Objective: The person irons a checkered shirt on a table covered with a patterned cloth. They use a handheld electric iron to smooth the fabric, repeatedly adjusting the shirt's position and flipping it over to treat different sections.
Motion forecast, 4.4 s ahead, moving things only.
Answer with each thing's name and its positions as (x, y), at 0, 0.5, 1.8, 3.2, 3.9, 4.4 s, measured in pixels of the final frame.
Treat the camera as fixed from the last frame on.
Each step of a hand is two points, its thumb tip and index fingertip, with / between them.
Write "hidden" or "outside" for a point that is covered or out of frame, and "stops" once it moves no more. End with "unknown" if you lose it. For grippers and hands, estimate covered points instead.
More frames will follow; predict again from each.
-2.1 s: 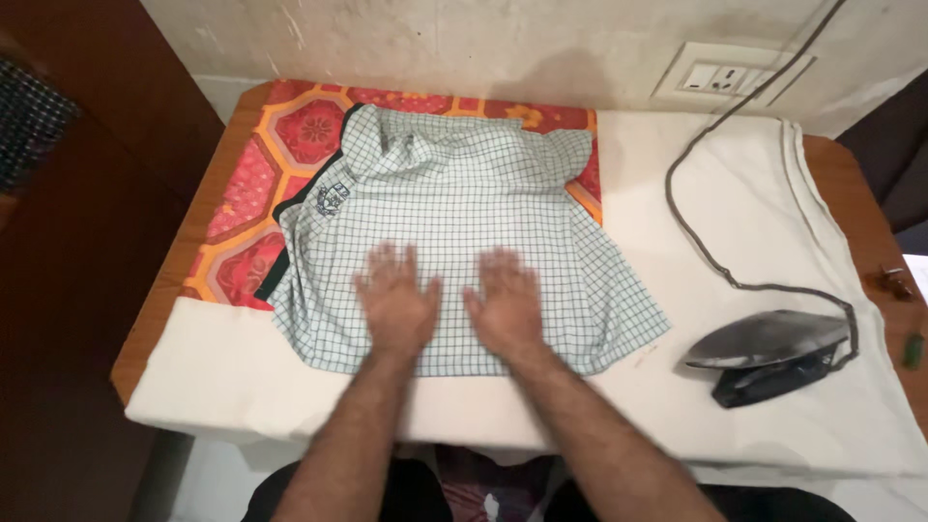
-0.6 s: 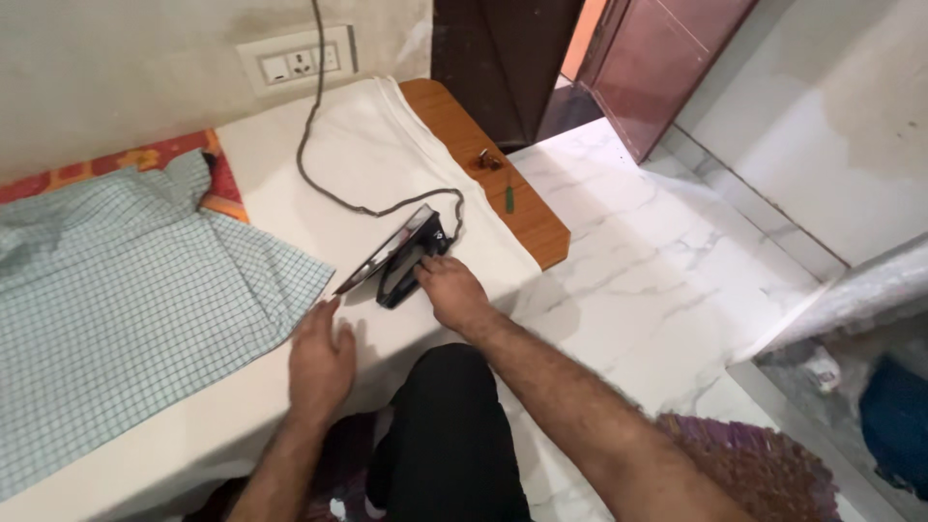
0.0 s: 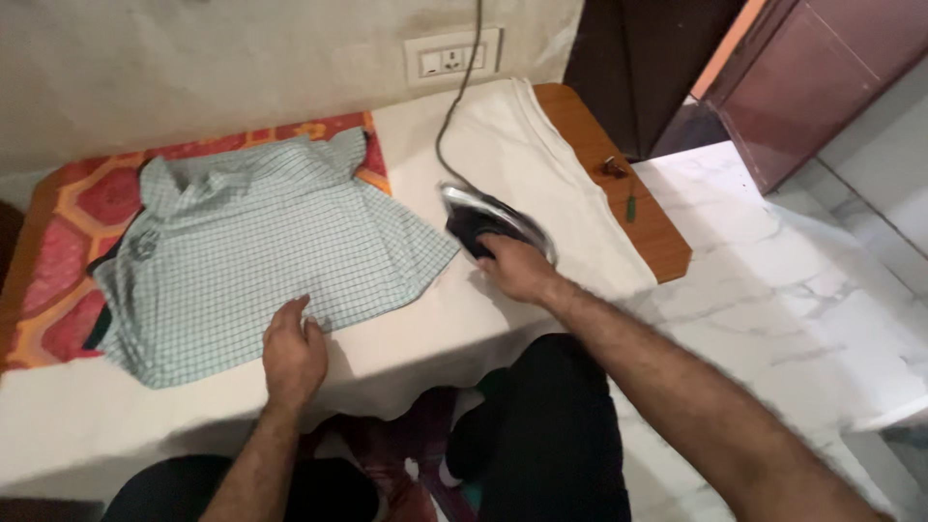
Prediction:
black electric iron: (490, 226) (338, 324) (321, 251) (198, 374) (153, 338) (152, 358)
light checkered shirt: (261, 254) (261, 254) (261, 254) (261, 249) (246, 239) (238, 244)
left hand: (312, 319)/(304, 297) (278, 331)/(278, 322) (266, 349)/(246, 315) (107, 351)/(115, 335) (82, 375)/(82, 374) (76, 388)/(70, 392)
right hand: (478, 261)/(479, 247) (334, 289)/(330, 298) (317, 218)/(315, 231) (197, 334)/(202, 334) (141, 305)/(146, 306) (143, 322)/(149, 320)

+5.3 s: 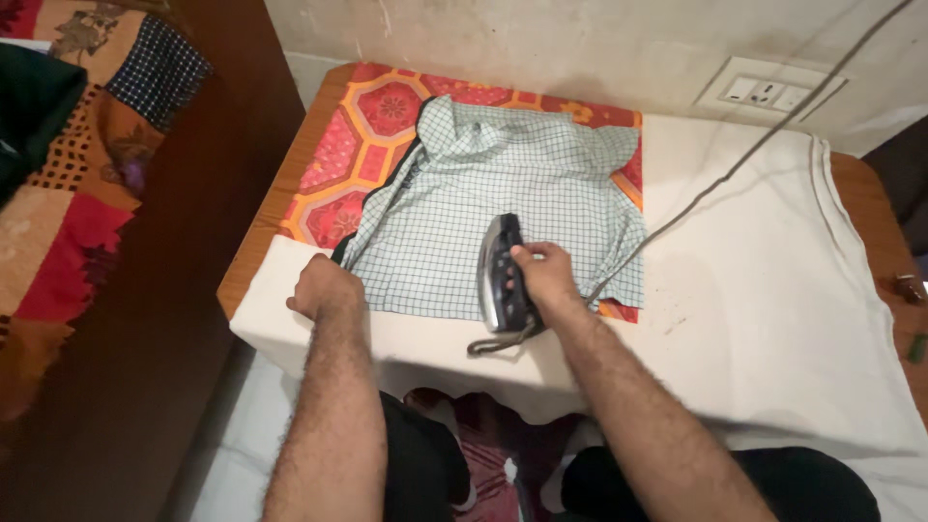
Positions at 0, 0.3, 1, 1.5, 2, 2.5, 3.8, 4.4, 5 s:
black electric iron: (505, 278) (524, 301) (506, 297) (535, 312) (627, 284) (534, 263) (610, 228) (582, 229) (499, 210)
left hand: (347, 283)/(334, 272) (406, 240)/(386, 218) (684, 340)/(667, 328) (773, 347)/(796, 321) (484, 297)/(490, 277) (478, 296)/(478, 275) (479, 297)/(476, 272) (473, 293)/(473, 274) (420, 259)/(420, 245)
right hand: (513, 250)/(517, 252) (523, 275)/(517, 272) (495, 301)/(518, 268) (537, 301)/(553, 271) (635, 284)/(652, 258) (543, 257)/(551, 231) (618, 223)/(627, 196) (592, 222)/(601, 200) (503, 202)/(514, 183)

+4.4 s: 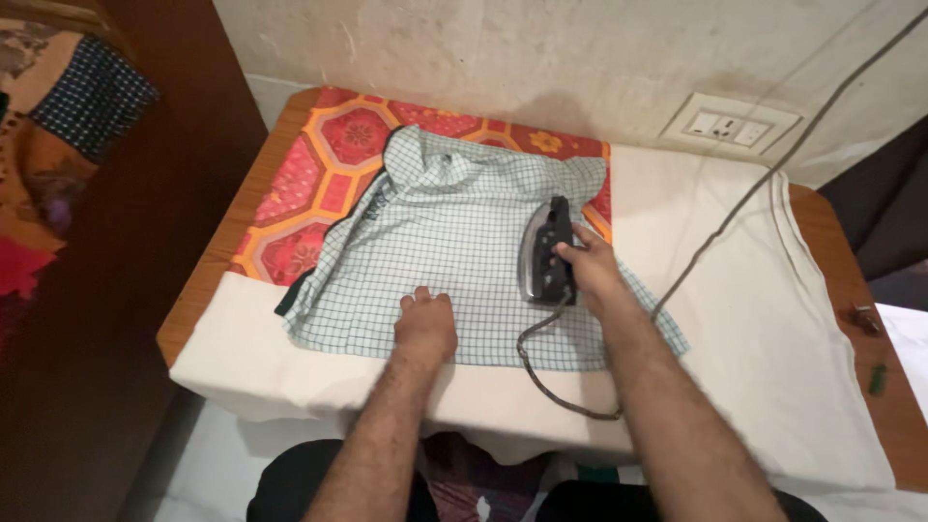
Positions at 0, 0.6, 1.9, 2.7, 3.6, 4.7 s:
black electric iron: (548, 257) (463, 240) (371, 332) (415, 316) (517, 312) (521, 294)
left hand: (438, 328)/(438, 307) (381, 294)/(382, 277) (336, 247)/(319, 249) (377, 258)/(360, 251) (453, 301)/(440, 278) (452, 322)/(448, 310)
right hand: (558, 250)/(566, 227) (467, 233)/(478, 212) (371, 319)/(379, 291) (422, 310)/(420, 303) (527, 312)/(526, 298) (536, 286)/(534, 277)

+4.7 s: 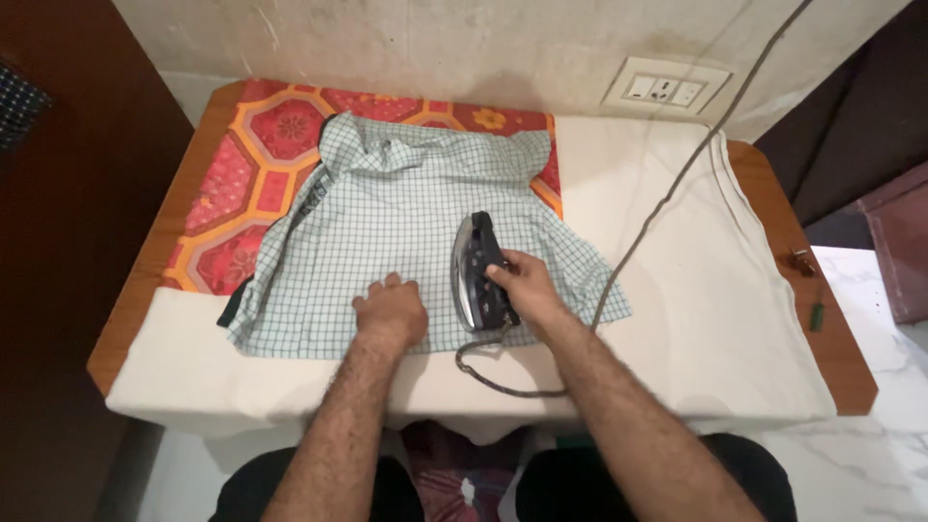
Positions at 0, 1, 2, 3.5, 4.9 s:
black electric iron: (481, 276) (470, 260) (489, 282) (723, 321) (767, 337)
left hand: (413, 311)/(409, 298) (312, 230)/(321, 227) (366, 241)/(374, 239) (531, 346)/(528, 322) (407, 334)/(408, 324)
right hand: (495, 266)/(492, 257) (479, 246)/(474, 242) (500, 270)/(495, 262) (713, 341)/(711, 348) (550, 341)/(538, 326)

